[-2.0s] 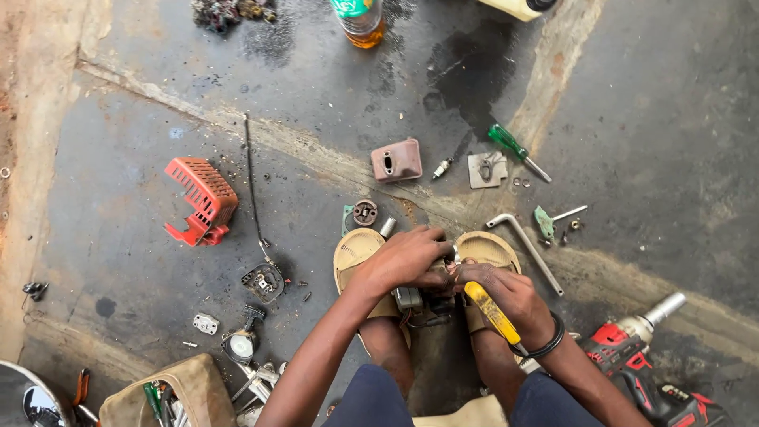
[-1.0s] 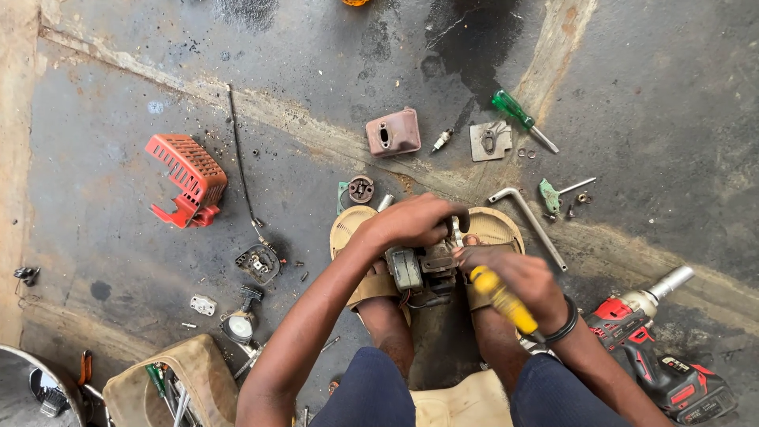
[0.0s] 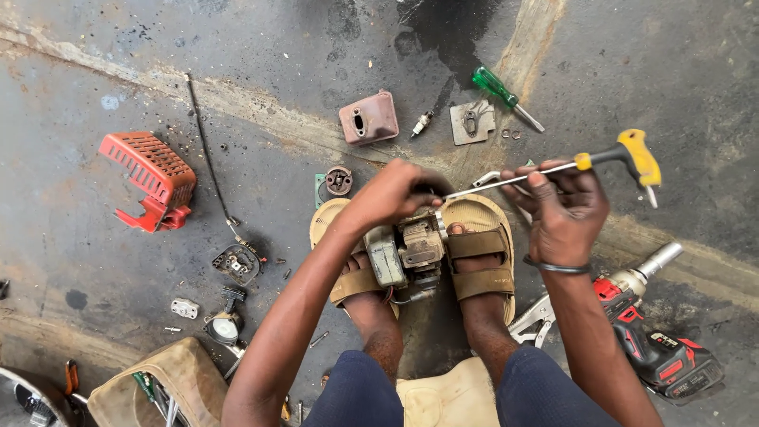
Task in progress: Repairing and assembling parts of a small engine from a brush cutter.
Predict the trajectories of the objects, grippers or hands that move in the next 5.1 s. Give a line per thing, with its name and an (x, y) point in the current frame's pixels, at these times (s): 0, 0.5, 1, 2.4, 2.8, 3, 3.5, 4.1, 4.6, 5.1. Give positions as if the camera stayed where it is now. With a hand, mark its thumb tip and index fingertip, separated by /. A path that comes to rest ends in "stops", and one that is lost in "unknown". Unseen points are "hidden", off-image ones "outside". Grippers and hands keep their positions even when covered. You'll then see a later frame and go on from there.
yellow T-handle hex key: (581, 163) (653, 187) (554, 247) (468, 317) (441, 313) (444, 310) (464, 303) (481, 281) (485, 289) (480, 297)
L-shaped metal socket wrench: (503, 187) (503, 187) (503, 187) (503, 187) (503, 187) (498, 193) (507, 234) (520, 297) (535, 402) (468, 358)
small engine block: (404, 251) (399, 242) (399, 242) (391, 231) (395, 230) (393, 229) (392, 229) (389, 230) (392, 226) (397, 230)
left hand: (440, 203)/(452, 190) (405, 178)/(415, 167) (373, 178)/(380, 159) (424, 278)/(436, 254) (418, 273)/(434, 262) (417, 273)/(435, 261) (421, 270)/(434, 259) (443, 279)/(438, 260) (444, 273)/(442, 257) (445, 271)/(444, 260)
right hand: (533, 175)/(540, 165) (660, 213)/(685, 203) (514, 252)/(535, 239) (446, 310)/(440, 286) (503, 228)/(506, 199) (522, 228)/(536, 210) unknown

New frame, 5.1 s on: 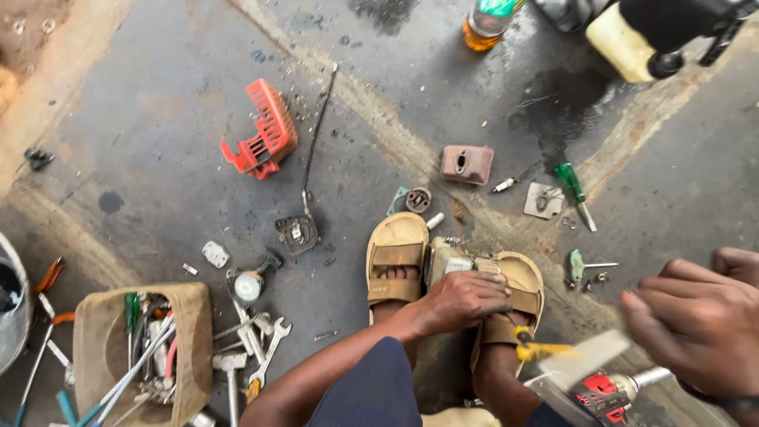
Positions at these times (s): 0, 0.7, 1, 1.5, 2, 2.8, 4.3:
yellow T-handle hex key: (531, 346) (533, 350) (535, 355) (531, 357) (552, 342) hidden (521, 319)
L-shaped metal socket wrench: (587, 359) (630, 392) (614, 302) (580, 278) stops
left hand: (503, 314)/(506, 304) (496, 310)/(505, 305) (498, 312)/(507, 310) (493, 310)/(505, 308) (501, 309)/(506, 281) (487, 314)/(499, 286) (494, 318)/(515, 295)
right hand: (630, 290)/(655, 319) (605, 320)/(622, 343) (630, 284)/(636, 308) (589, 305)/(568, 295) (571, 324)/(573, 303) (499, 348)/(473, 320) (545, 375)/(527, 335)

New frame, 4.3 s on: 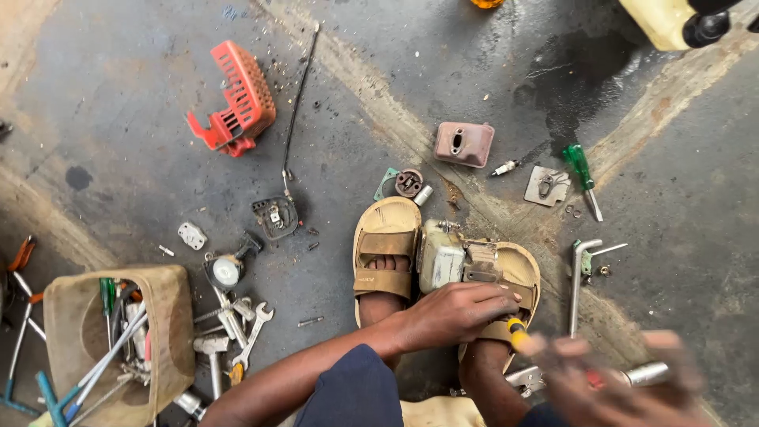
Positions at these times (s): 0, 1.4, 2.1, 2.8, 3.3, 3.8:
yellow T-handle hex key: (519, 334) (543, 333) (545, 336) (548, 297) (553, 310) (516, 327)
small engine block: (457, 261) (469, 268) (474, 266) (470, 254) stops
left hand: (491, 328)/(515, 307) (512, 330)/(532, 312) (496, 319)/(541, 309) (493, 300)/(533, 295) (496, 299)/(532, 299) (485, 311)/(524, 305)
right hand: (542, 398)/(526, 356) outside/(557, 388) (568, 389)/(585, 328) (576, 349)/(578, 296) (584, 361)/(580, 311) (577, 391)/(549, 335)

